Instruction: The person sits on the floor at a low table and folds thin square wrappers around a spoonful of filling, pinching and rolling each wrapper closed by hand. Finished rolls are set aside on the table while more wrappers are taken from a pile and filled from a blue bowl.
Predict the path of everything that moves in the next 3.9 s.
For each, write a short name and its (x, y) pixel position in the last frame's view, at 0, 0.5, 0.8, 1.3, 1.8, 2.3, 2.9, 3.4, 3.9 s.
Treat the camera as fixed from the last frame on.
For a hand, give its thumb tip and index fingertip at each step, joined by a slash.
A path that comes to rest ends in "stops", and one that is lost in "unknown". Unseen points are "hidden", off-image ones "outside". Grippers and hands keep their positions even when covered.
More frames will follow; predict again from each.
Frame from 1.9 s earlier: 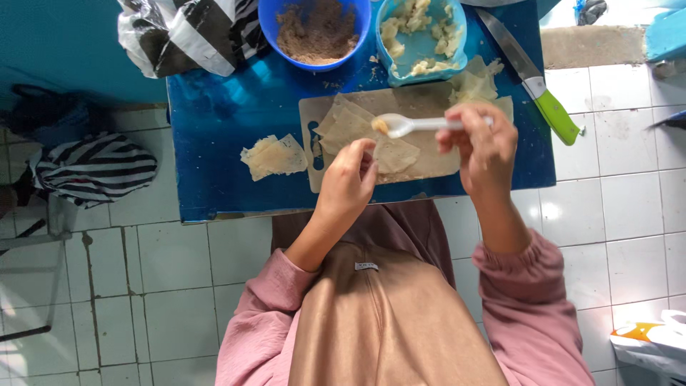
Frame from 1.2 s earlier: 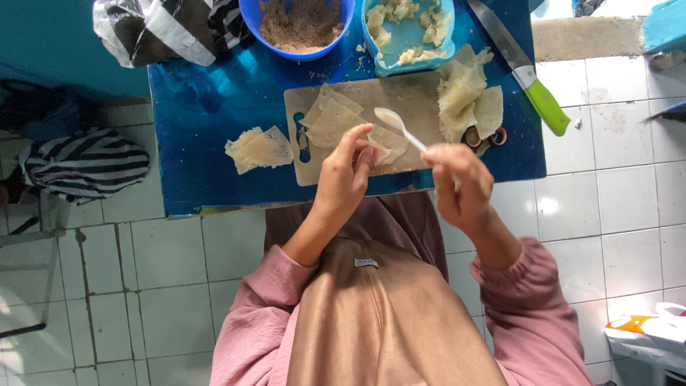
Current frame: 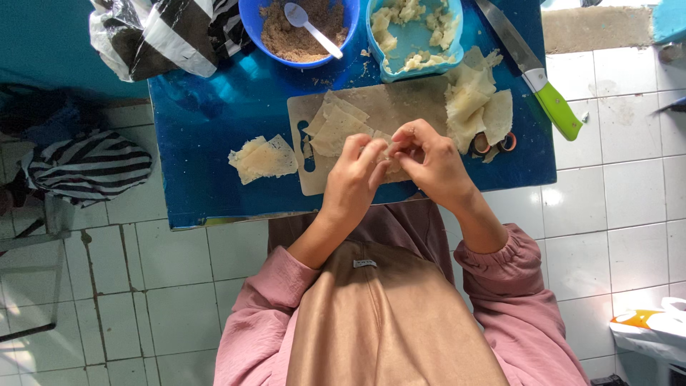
thin square wrapper: (388, 151) (385, 151) (385, 148) (381, 145) (382, 142) (385, 148) (388, 151) (377, 140) hidden
left hand: (385, 164)/(381, 147) (383, 178)/(381, 161) (379, 165)/(381, 154) (378, 162)/(377, 155) (373, 154)/(376, 149) (380, 156)/(373, 154) (369, 170)/(385, 139) (341, 151)/(330, 111) (320, 128)/(317, 119)
right hand: (398, 153)/(398, 137) (405, 172)/(397, 159) (395, 155)/(399, 150) (390, 152)/(389, 151) (391, 147)/(392, 140) (391, 153)/(395, 142) (394, 158)/(389, 143) (382, 147)/(381, 131) outside

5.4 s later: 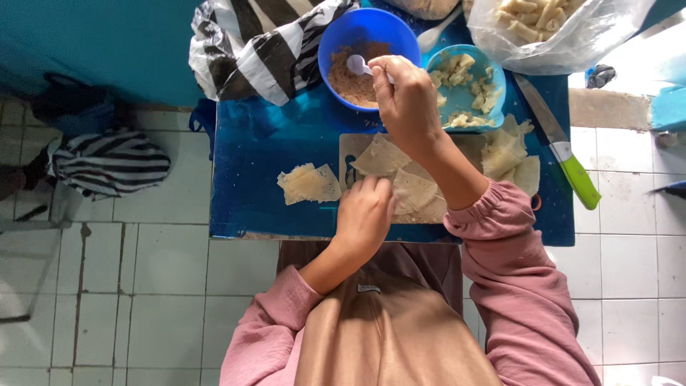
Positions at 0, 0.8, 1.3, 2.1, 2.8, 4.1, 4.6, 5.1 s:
white plastic spoon: (373, 72) (428, 112) (415, 204) (381, 80) stops
thin square wrapper: (414, 193) (402, 193) (401, 195) (403, 192) (398, 191) (396, 184) stops
left hand: (394, 199)/(387, 191) (383, 194)/(380, 176) (376, 198)/(371, 171) (394, 199)/(387, 195) (391, 204)/(388, 183) (388, 201)/(383, 195) (389, 192)/(380, 187) (390, 196)/(389, 187)
right hand: (375, 66)/(371, 62) (470, 111)/(451, 110) (441, 228)/(435, 217) (403, 106)/(408, 90) (408, 194)/(407, 179) (402, 203)/(402, 194) (409, 201)/(401, 188) (404, 196)/(402, 185)

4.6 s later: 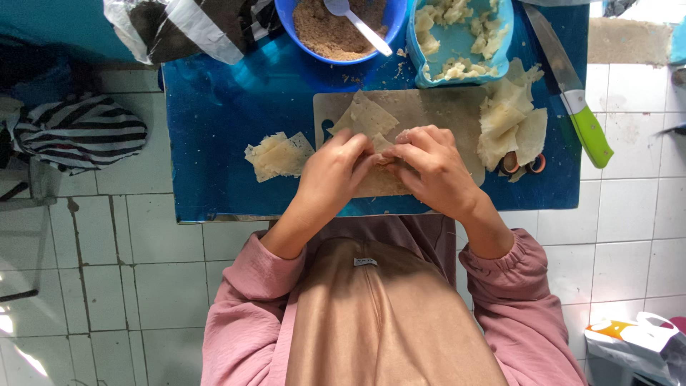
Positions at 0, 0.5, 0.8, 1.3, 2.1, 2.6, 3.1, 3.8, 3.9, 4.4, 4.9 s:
thin square wrapper: (382, 151) (381, 148) (384, 150) (383, 147) (380, 145) (381, 147) (383, 145) (377, 133) (388, 125) (392, 146) hidden
left hand: (376, 158)/(366, 153) (376, 163)/(375, 154) (378, 158)/(373, 149) (373, 158)/(376, 147) (377, 152)/(365, 148) (376, 151)/(363, 149) (376, 155)/(384, 131) (350, 139)/(349, 123) (352, 142)/(352, 127) (390, 158)/(387, 137) (316, 132)/(310, 116)
right hand: (399, 166)/(390, 153) (393, 162)/(390, 149) (391, 161)/(387, 155) (389, 159)/(384, 145) (392, 155)/(389, 148) (389, 154)/(390, 147) (393, 157)/(387, 144) (386, 139)/(389, 130) (395, 136)/(395, 129) (404, 147)/(394, 149) outside

